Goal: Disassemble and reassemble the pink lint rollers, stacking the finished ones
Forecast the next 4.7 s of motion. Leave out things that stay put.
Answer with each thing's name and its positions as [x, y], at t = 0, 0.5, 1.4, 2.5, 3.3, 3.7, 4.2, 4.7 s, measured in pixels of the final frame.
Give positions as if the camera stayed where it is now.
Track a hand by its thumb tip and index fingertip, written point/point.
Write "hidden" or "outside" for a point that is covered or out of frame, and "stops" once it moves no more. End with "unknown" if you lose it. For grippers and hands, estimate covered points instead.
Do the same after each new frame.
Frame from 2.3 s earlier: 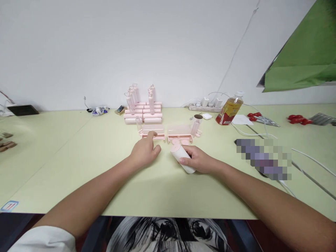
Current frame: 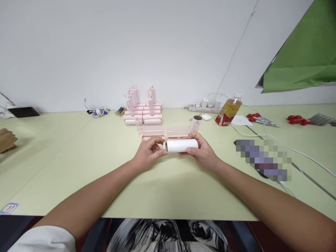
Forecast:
white lint roll: [182, 146] [179, 151] [181, 151] [181, 156] [179, 157] [178, 157] [175, 158] [178, 163]
pink round end cap: [165, 146] [166, 147] [172, 140] [171, 146] [173, 143] hidden hidden hidden
pink roller frame: [153, 137] [153, 137] [153, 137] [152, 147] [155, 157] [161, 160] [164, 164] [172, 170]
left hand: [168, 152]/[164, 144] [167, 152]/[164, 146] [170, 159]/[163, 134] [152, 144]/[142, 151] [159, 145]/[161, 139] [164, 142]/[167, 142] [168, 142]/[170, 144] [168, 154]/[173, 155]
right hand: [186, 149]/[189, 140] [179, 155]/[175, 148] [181, 154]/[172, 144] [179, 159]/[174, 150] [178, 161]/[173, 140] [177, 152]/[177, 143] [174, 153]/[174, 145] [176, 168]/[170, 144]

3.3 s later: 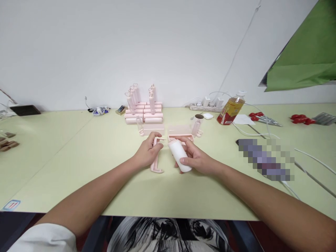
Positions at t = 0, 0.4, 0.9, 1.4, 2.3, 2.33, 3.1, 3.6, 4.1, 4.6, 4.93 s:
white lint roll: [180, 156] [179, 156] [176, 157] [179, 162] [184, 166] [184, 166] [183, 166] [182, 167] [183, 167] [181, 157] [179, 156]
pink roller frame: [155, 156] [162, 159] [165, 163] [173, 169] [181, 177] [181, 177] [179, 175] [179, 176] [179, 176] [176, 165] [175, 163]
left hand: [160, 144]/[161, 138] [165, 141]/[168, 141] [169, 141]/[171, 143] [169, 153]/[173, 154] [167, 163]/[168, 166] [168, 163]/[168, 166] [176, 185]/[185, 155] [175, 183]/[185, 156] [176, 181]/[184, 158] [171, 157]/[168, 139] [140, 127]/[134, 122]
right hand: [179, 160]/[174, 139] [178, 151]/[178, 142] [175, 152]/[175, 144] [177, 167]/[171, 143] [187, 172]/[170, 157] [187, 172]/[169, 156] [187, 175]/[171, 145] [187, 175]/[167, 156] [185, 175]/[167, 153] [180, 167]/[173, 141] [179, 166]/[173, 142]

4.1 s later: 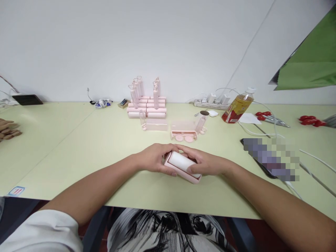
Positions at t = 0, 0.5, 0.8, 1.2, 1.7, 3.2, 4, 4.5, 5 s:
white lint roll: [185, 163] [183, 154] [181, 152] [181, 152] [181, 152] [201, 134] [199, 142] [198, 143] [194, 147]
pink roller frame: [181, 172] [178, 160] [176, 158] [177, 159] [177, 158] [193, 134] [189, 143] [188, 143] [185, 148]
clear roller handle: [142, 118] [142, 118] [142, 118] [142, 118] [142, 120] [206, 189] [177, 144] [177, 144] [176, 149]
left hand: [177, 177]/[186, 155] [173, 152]/[171, 134] [142, 121]/[136, 116] [150, 128]/[139, 114] [146, 128]/[143, 128] [192, 187]/[191, 183] [168, 151]/[170, 145] [168, 148]/[173, 145] [170, 150]/[172, 153]
right hand: [187, 172]/[169, 149] [181, 163]/[176, 137] [181, 162]/[175, 138] [180, 162]/[175, 138] [180, 161]/[176, 137] [197, 135]/[195, 123] [194, 143]/[190, 128] [192, 145]/[192, 129] [187, 150]/[189, 132]

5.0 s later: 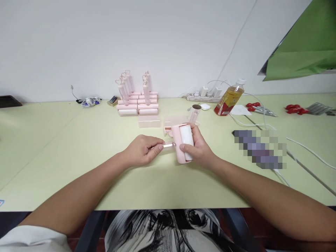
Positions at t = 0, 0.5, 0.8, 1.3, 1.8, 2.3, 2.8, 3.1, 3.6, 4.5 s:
white lint roll: [187, 142] [200, 137] [210, 132] [211, 136] [211, 133] [211, 134] [215, 135] [216, 136] [213, 134] [224, 136]
pink roller frame: [178, 144] [187, 142] [199, 139] [198, 140] [199, 137] [199, 138] [202, 138] [202, 138] [200, 138] [215, 146]
clear roller handle: [168, 146] [172, 145] [177, 142] [177, 143] [179, 140] [179, 140] [180, 138] [180, 136] [179, 140] [188, 146]
pink handle cap with loop: hidden [156, 162] [159, 162] [158, 155] [157, 149] [156, 144] [162, 139] [162, 137] [162, 144] [169, 150]
left hand: [163, 147]/[166, 149] [168, 139]/[168, 149] [167, 134]/[174, 144] [160, 149]/[162, 144] [159, 152]/[152, 147] [162, 141]/[158, 143] [166, 141]/[160, 140] [165, 136]/[159, 139] [164, 145]/[160, 148] [169, 153]/[164, 157]
right hand: [180, 146]/[182, 127] [192, 131]/[173, 134] [180, 143]/[173, 138] [179, 143]/[174, 139] [181, 138]/[176, 136] [181, 140]/[176, 136] [183, 138]/[179, 133] [182, 138]/[178, 132] [181, 140]/[177, 137] [180, 147]/[174, 145]

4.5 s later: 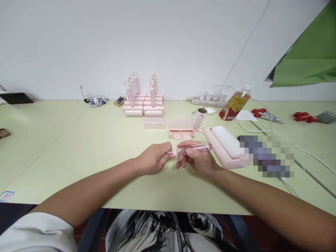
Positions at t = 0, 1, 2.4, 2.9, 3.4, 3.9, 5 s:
white lint roll: [228, 141] [194, 125] [156, 128] [176, 100] stops
pink roller frame: [219, 150] [184, 135] [162, 131] [177, 94] [174, 95] stops
clear roller handle: [193, 149] [190, 150] [177, 135] [186, 78] [176, 86] stops
pink handle cap with loop: [173, 153] [187, 164] [193, 140] [202, 58] [188, 69] [177, 77] [177, 77]
translucent roller cover: [154, 123] [156, 123] [155, 128] [176, 102] stops
left hand: [173, 155]/[167, 159] [154, 133]/[152, 121] [156, 127]/[162, 130] [154, 122]/[159, 128] [164, 133]/[164, 138] [165, 134]/[164, 139] [165, 138]/[163, 140]
right hand: [184, 150]/[178, 147] [179, 150]/[186, 154] [191, 141]/[184, 130] [192, 65]/[194, 72] [178, 80]/[180, 83] [177, 88]/[182, 88] [188, 131]/[183, 132]

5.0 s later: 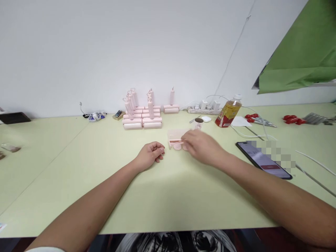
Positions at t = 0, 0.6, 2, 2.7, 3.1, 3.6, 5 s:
white lint roll: [197, 124] [219, 108] [170, 156] [171, 158] [171, 158] [166, 153] [169, 156]
pink round end cap: [185, 147] [185, 147] [186, 155] [179, 152] [178, 153] [170, 148] hidden
left hand: [166, 148]/[164, 150] [165, 149]/[165, 149] [173, 164]/[173, 152] [176, 166]/[176, 156] [177, 168]/[176, 157] [173, 159]/[170, 149] [168, 166]/[165, 155]
right hand: [187, 140]/[183, 142] [228, 108]/[227, 110] [186, 158]/[182, 155] [179, 159]/[185, 160] [177, 161]/[181, 159] [179, 173]/[173, 149] [182, 154]/[187, 156]

